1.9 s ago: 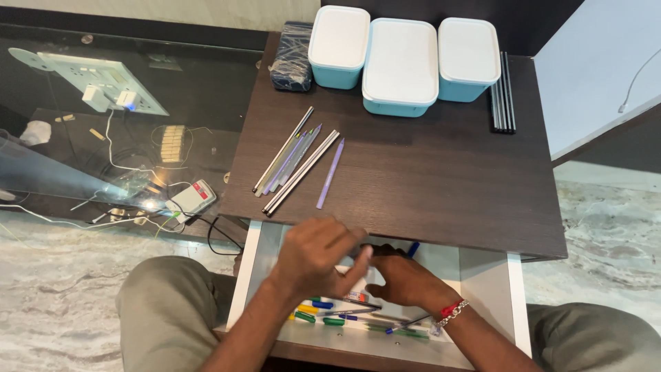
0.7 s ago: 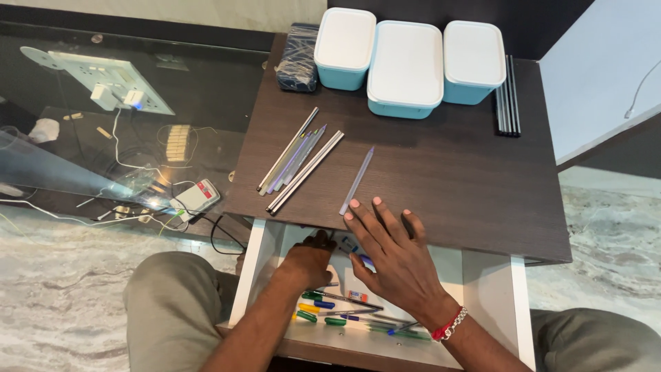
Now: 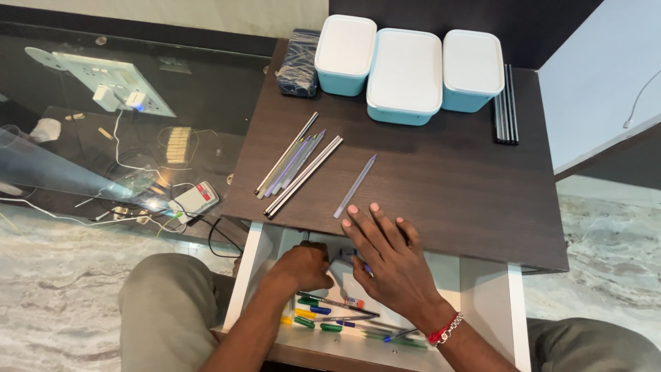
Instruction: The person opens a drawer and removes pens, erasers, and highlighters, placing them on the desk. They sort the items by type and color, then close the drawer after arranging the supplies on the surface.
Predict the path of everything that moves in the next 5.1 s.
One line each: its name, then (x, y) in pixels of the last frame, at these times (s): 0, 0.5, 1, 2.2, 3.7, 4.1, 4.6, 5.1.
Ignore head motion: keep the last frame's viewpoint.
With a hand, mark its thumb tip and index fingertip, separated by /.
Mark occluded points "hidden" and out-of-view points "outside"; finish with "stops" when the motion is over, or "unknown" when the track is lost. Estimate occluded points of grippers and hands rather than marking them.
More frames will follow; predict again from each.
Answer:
translucent blue pen: hidden (357, 285) (358, 257) (370, 193) (336, 181) stops
translucent blue pen: (313, 285) (313, 285) (313, 285) (313, 285) hidden hidden (320, 288) (334, 283)
left hand: (326, 286)/(319, 273) (331, 285)/(335, 281) (346, 250)/(349, 243) (303, 185)/(284, 154) (353, 244)/(348, 241) (318, 303)/(328, 287) (308, 296)/(308, 292) (322, 287)/(327, 286)
right hand: (357, 258)/(347, 222) (351, 294)/(351, 269) (368, 269)/(369, 249) (368, 223)/(377, 204) (366, 292)/(371, 292) (375, 282)/(372, 280) (369, 284)/(368, 281) (376, 274)/(378, 262)

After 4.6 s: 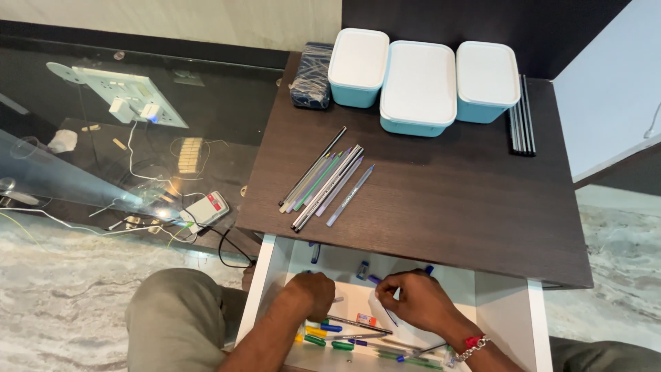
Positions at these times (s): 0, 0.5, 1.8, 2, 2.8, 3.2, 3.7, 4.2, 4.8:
translucent blue pen: (330, 301) (345, 297) (398, 216) (396, 211) (382, 208) stops
black and silver striped pencil: (352, 322) (352, 322) (352, 322) (352, 322) (355, 338) (378, 335) (417, 319) (396, 294) (290, 193)
left hand: (318, 309)/(318, 304) (333, 301)/(338, 300) (321, 337)/(329, 310) (326, 342)/(330, 316) (324, 352)/(329, 335) (341, 332)/(352, 320) (382, 310)/(388, 288) (375, 276)/(374, 231) (297, 205)/(295, 181)
right hand: (381, 298)/(379, 295) (388, 287)/(389, 275) (409, 234)/(412, 220) (399, 227)/(407, 209) (384, 243)/(396, 210) (451, 227)/(456, 207) (407, 314)/(403, 303) (404, 317)/(403, 321) (433, 248)/(431, 234)

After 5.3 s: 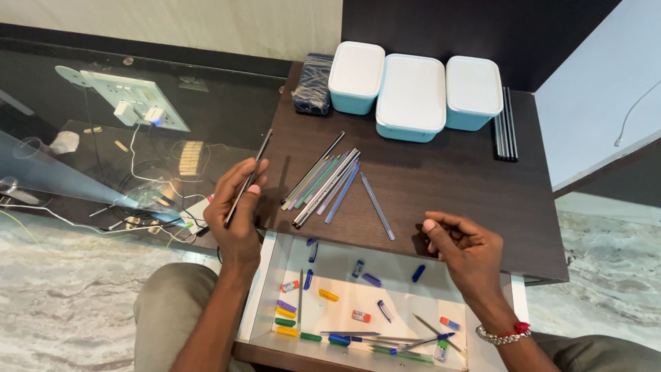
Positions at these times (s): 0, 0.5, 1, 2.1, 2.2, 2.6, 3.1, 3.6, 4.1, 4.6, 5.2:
translucent blue pen: (377, 207) (377, 207) (377, 207) (377, 207) (377, 207) (377, 207) (377, 207) (377, 207) (377, 207) (377, 207) (360, 184)
black and silver striped pencil: (249, 178) (266, 174) (295, 164) (306, 161) stops
clear pen with blue cap: (422, 343) (422, 343) (422, 343) (422, 343) (422, 343) (422, 343) (407, 331) (366, 297) (352, 270) (427, 215) (388, 209)
left hand: (254, 186)/(254, 165) (275, 185)/(266, 170) (274, 183)/(275, 169) (345, 302)/(342, 296) (335, 305)/(334, 302) (305, 280)/(306, 280) (315, 277)/(319, 273) (353, 305)/(355, 303) (357, 295)/(365, 277) (388, 274)/(388, 238) (363, 239)/(360, 217)
right hand: (430, 227)/(429, 216) (428, 228)/(428, 219) (426, 229)/(424, 221) (381, 301)/(383, 302) (375, 307)/(378, 306) (396, 314)/(383, 305) (417, 330)/(412, 321) (378, 309)/(372, 296) (379, 298)/(363, 277) (429, 222)/(434, 217) (383, 240)/(385, 215)

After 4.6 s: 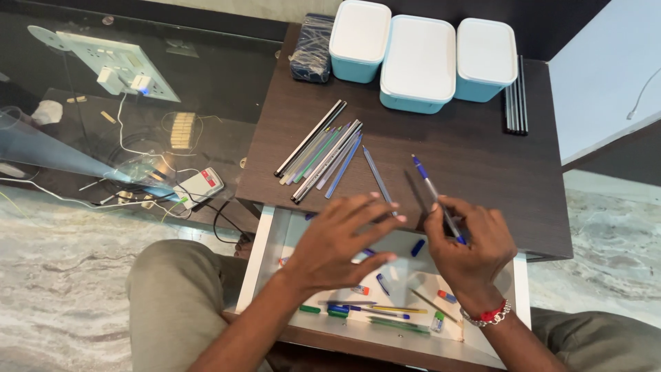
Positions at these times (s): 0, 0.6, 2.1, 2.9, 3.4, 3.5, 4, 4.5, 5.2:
translucent blue pen: (379, 180) (366, 165) (339, 162) stops
clear pen with blue cap: (439, 199) (395, 192) (363, 161) (351, 159) stops
yellow striped pen: (434, 306) (434, 306) (434, 306) (434, 309) (385, 291) (379, 280) (409, 222) (363, 167) (346, 171)
left hand: (393, 261)/(393, 223) (366, 223)/(364, 200) (378, 238)/(382, 202) (342, 212)/(345, 193) (351, 229)/(344, 201) (356, 240)/(351, 206) (367, 237)/(368, 222) (333, 194)/(331, 180) (332, 190)/(327, 182)
right hand: (438, 206)/(444, 201) (387, 224)/(391, 198) (402, 263)/(421, 274) (414, 300)/(416, 288) (387, 291)/(388, 287) (394, 278)/(391, 268) (445, 221)/(440, 216) (393, 286)/(390, 272) (400, 322)/(391, 308)

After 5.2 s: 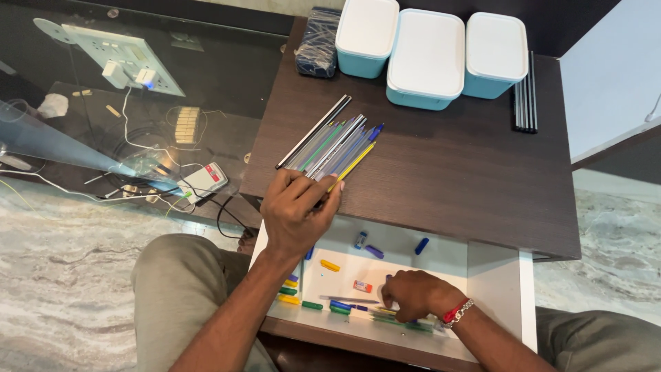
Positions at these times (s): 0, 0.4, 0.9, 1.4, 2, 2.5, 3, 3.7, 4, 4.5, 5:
yellow striped pen: (398, 314) (407, 325) (412, 332) (397, 287) (401, 249) (412, 219) (388, 193) (377, 176) (377, 175) (380, 181) (380, 181)
left hand: (338, 186)/(333, 178) (346, 193)/(342, 181) (348, 199)/(344, 190) (361, 225)/(355, 207) (395, 273)/(385, 249) (383, 240)/(375, 232) (376, 208)/(371, 197) (372, 197)/(357, 179) (378, 204)/(357, 179) (389, 234)/(381, 219) (387, 230)/(379, 221)
right hand: (404, 320)/(395, 306) (411, 323)/(412, 320) (398, 331)/(393, 322) (394, 306)/(373, 292) (405, 243)/(397, 208) (428, 219)/(439, 204) (406, 224)/(416, 217) (411, 285)/(411, 263) (402, 295)/(403, 277) (378, 319)/(375, 307) (366, 321)/(373, 317)

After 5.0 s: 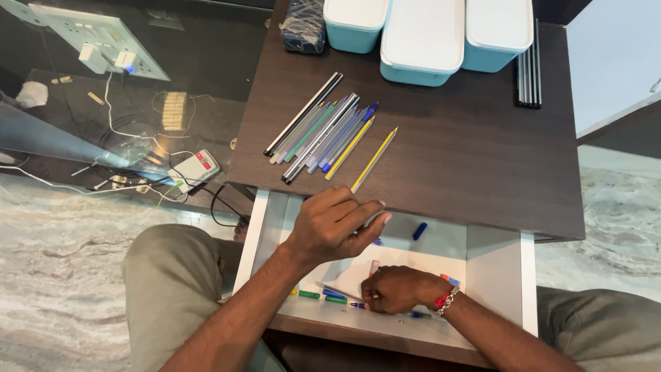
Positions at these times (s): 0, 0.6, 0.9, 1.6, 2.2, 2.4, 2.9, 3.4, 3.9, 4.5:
yellow striped pen: (375, 160) (375, 160) (375, 160) (375, 160) (375, 160) (375, 160) (375, 160) (375, 160) (370, 169) (360, 163)
translucent blue pen: (347, 295) (360, 279) (404, 246) (449, 258) (444, 252) (403, 236) (415, 197) (390, 183) (380, 175) (367, 163)
left hand: (386, 216)/(378, 207) (384, 216)/(380, 209) (373, 237)/(364, 215) (391, 255)/(393, 242) (395, 262)/(399, 252) (378, 244)/(385, 229) (372, 231)/(377, 221) (366, 218)/(366, 211) (385, 231)/(379, 197) (378, 226)/(380, 199)
right hand: (367, 309)/(374, 304) (375, 275)/(378, 279) (418, 251)/(416, 244) (492, 245)/(480, 250) (482, 232)/(466, 236) (444, 254)/(435, 262) (407, 300)/(406, 279) (403, 319)/(401, 294) (412, 330)/(413, 323) (408, 328)/(411, 322)

